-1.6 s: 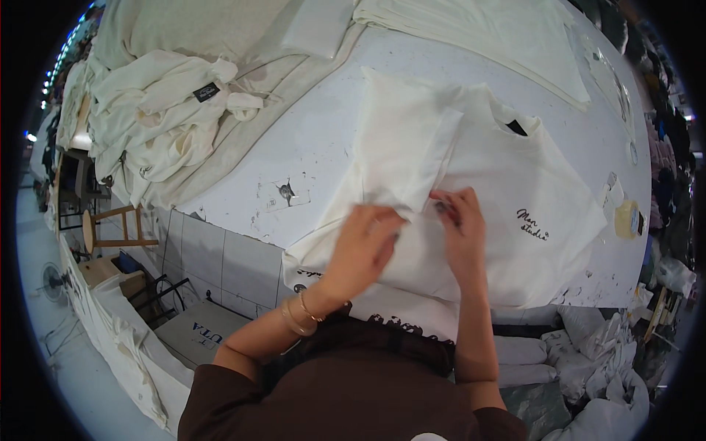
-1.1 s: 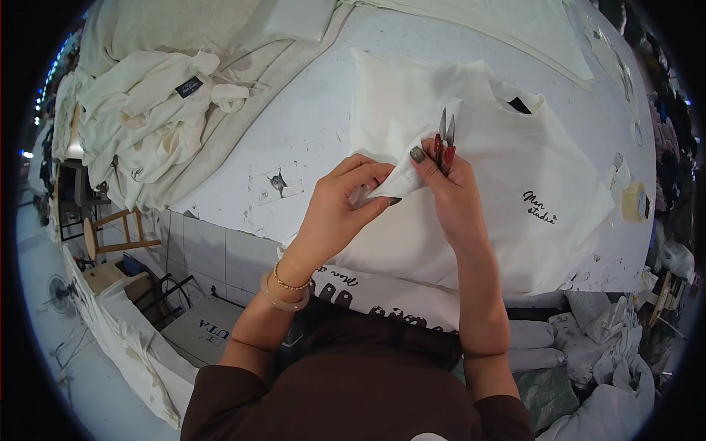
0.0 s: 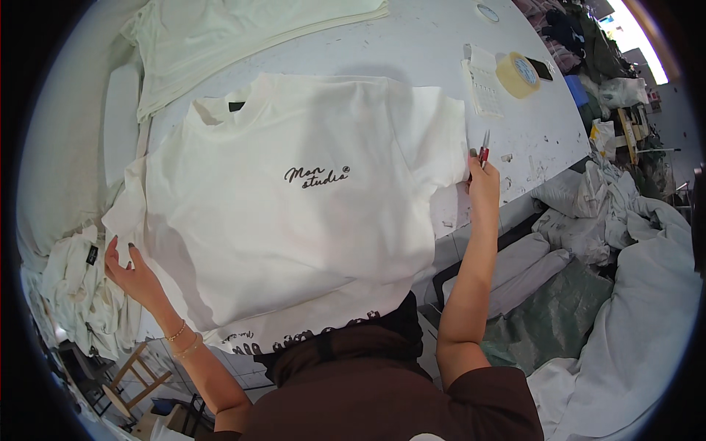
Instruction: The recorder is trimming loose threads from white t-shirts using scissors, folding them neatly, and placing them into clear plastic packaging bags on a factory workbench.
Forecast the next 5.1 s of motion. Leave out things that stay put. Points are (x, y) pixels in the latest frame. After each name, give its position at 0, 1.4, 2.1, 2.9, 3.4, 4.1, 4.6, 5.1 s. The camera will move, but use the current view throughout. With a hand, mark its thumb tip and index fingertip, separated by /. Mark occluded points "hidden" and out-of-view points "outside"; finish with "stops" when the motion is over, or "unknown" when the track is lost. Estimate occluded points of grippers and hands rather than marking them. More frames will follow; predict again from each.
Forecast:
white t-shirt with brown lettering: (289, 209) (271, 217) (271, 220) (286, 219) (285, 220) (268, 166) (271, 175) (279, 183)
red-handled thread snips: (484, 152) (442, 168) (379, 196) (490, 119) (460, 169) (486, 10) (491, 87) (486, 162)
left hand: (126, 248)/(112, 240) (318, 189)/(327, 186) (319, 183)/(328, 181) (155, 196)/(178, 176) (155, 284)/(162, 281) (86, 163)/(88, 158) (136, 264)/(139, 247) (163, 292)/(162, 281)
right hand: (473, 154)/(464, 160) (420, 173)/(415, 177) (377, 208)/(367, 181) (460, 111)/(456, 122) (447, 164)/(445, 170) (459, 5)/(464, 12) (468, 118)/(457, 108) (470, 169)/(468, 172)

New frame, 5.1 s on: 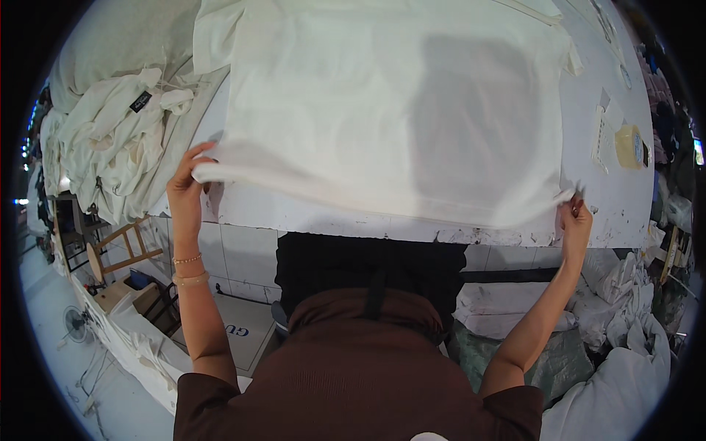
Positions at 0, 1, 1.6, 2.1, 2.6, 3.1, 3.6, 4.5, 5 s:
white t-shirt with brown lettering: (392, 116) (411, 74) (411, 64) (406, 60) (407, 61) (408, 57) (409, 56) (414, 53) (419, 54)
red-handled thread snips: (577, 203) (576, 190) (553, 166) (541, 161) (538, 168) (539, 181) (542, 180) (545, 177) (540, 172)
left hand: (208, 172)/(213, 159) (203, 148)/(200, 141) (477, 119)/(481, 122) (481, 127)/(494, 144) (460, 118)/(453, 130) (468, 126)/(461, 138) (473, 132)/(465, 137) (476, 138)/(468, 139) (475, 141)/(466, 143)
right hand: (561, 200)/(558, 202) (558, 182)/(557, 183) (525, 152)/(522, 154) (517, 146)/(518, 145) (528, 175)/(541, 159) (521, 186)/(552, 171) (524, 184)/(552, 170) (529, 185)/(557, 169) (523, 178)/(551, 163)

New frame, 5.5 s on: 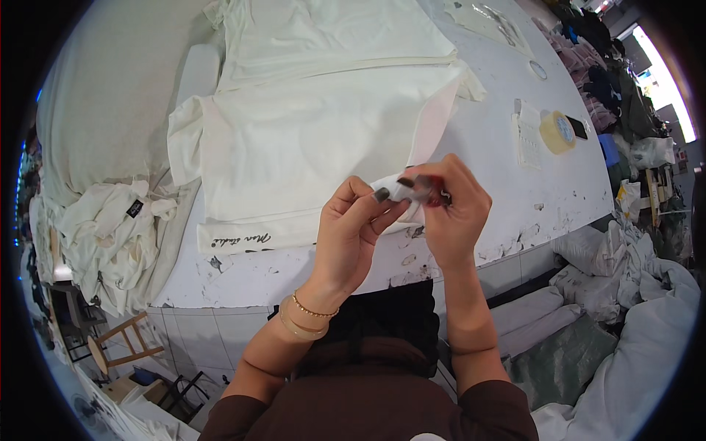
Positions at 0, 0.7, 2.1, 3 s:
white t-shirt with brown lettering: (325, 149) (337, 151) (345, 219) (322, 239)
red-handled thread snips: (430, 193) (515, 150) hidden hidden
left hand: (375, 195)/(369, 203) (230, 200)/(215, 190) (281, 189)/(274, 174) (268, 198)/(263, 181)
right hand: (416, 179)/(417, 171) (511, 151)/(516, 149) (422, 134)/(420, 119) (427, 157)/(423, 140)

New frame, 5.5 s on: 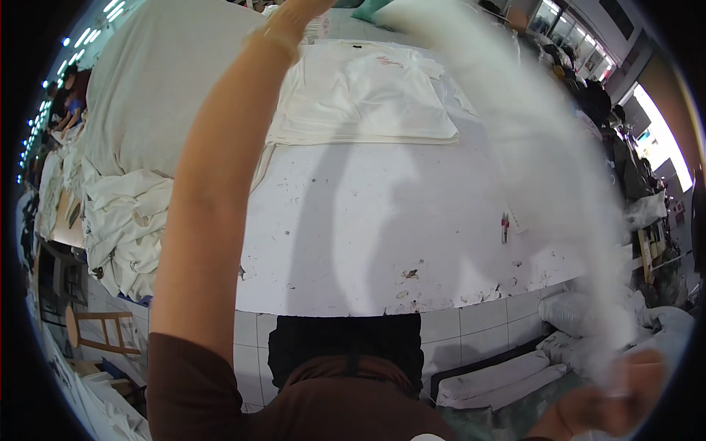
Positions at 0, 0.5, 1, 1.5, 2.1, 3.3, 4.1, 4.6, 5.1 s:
white t-shirt with brown lettering: (535, 143) (365, 221) (363, 216) (370, 220) (356, 224) (369, 216) (359, 243) (352, 234) (353, 228)
left hand: outside (226, 198)/(228, 189) (268, 308)/(273, 306) (247, 328)/(254, 333) (256, 309)/(263, 315) (233, 252)/(231, 252) (196, 236)/(214, 243) (239, 260)/(237, 246) (236, 252)/(243, 239)
right hand: (542, 403)/(554, 382) (360, 296)/(350, 280) (508, 275)/(513, 276) (512, 296)/(509, 303) (532, 279)/(527, 272) (494, 267)/(495, 271) (507, 268)/(507, 272) (501, 264)/(503, 268) (501, 257)/(504, 257)

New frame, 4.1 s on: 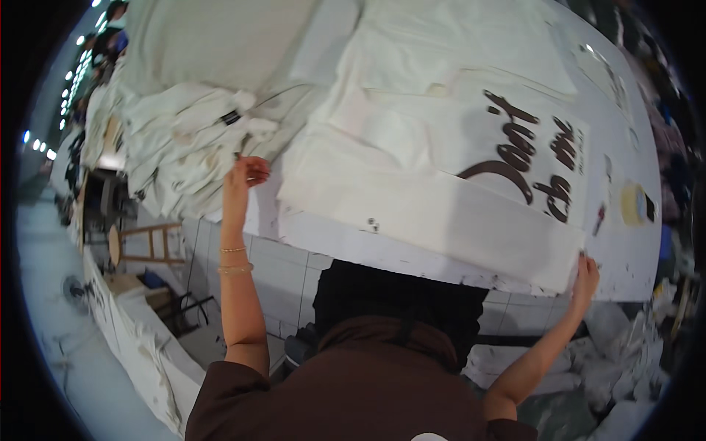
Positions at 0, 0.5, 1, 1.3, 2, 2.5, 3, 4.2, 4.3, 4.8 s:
white t-shirt with brown lettering: (436, 176) (438, 172) (441, 165) (428, 178) (431, 168) (440, 158) (449, 158) (424, 178) (429, 175) (432, 177)
left hand: (241, 156)/(264, 163) (293, 185)/(292, 167) (290, 175)/(300, 160) (323, 198)/(326, 185) (284, 182)/(278, 178) (282, 169)/(278, 171) (278, 175)/(277, 175) (325, 164)/(340, 174) (323, 166)/(329, 167) (313, 147)/(308, 148)
right hand: (580, 255)/(577, 258) (577, 248)/(577, 253) (581, 241)/(583, 243) (540, 225)/(546, 218) (406, 136)/(419, 128) (489, 168)/(497, 157) (575, 224)/(585, 212) (410, 229)/(393, 215) (418, 228)/(404, 216) (418, 225)/(412, 218)

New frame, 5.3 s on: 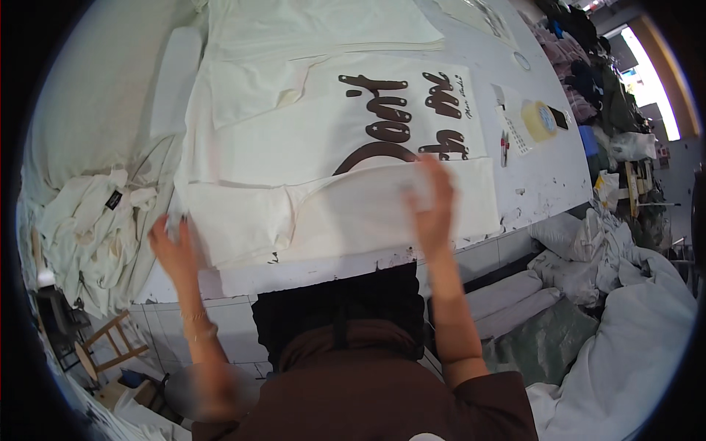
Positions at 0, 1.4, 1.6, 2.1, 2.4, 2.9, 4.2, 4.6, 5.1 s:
white t-shirt with brown lettering: (336, 160) (348, 158) (349, 159) (344, 158) (335, 161) (326, 174) (360, 205) (354, 200) (356, 199)
left hand: (176, 224)/(165, 219) (182, 250)/(187, 256) (184, 250)/(189, 257) (182, 250)/(178, 253) (190, 253)/(177, 247) (182, 271)/(169, 260) (185, 250)/(203, 224) (359, 174)/(372, 154) (413, 185)/(417, 148)
right hand: (404, 190)/(418, 162) (494, 214)/(494, 216) (496, 217)/(497, 223) (495, 197)/(499, 198) (490, 207)/(494, 213) (500, 213)/(511, 210) (493, 181)/(487, 171) (506, 139)/(505, 145) (490, 139)/(485, 139)

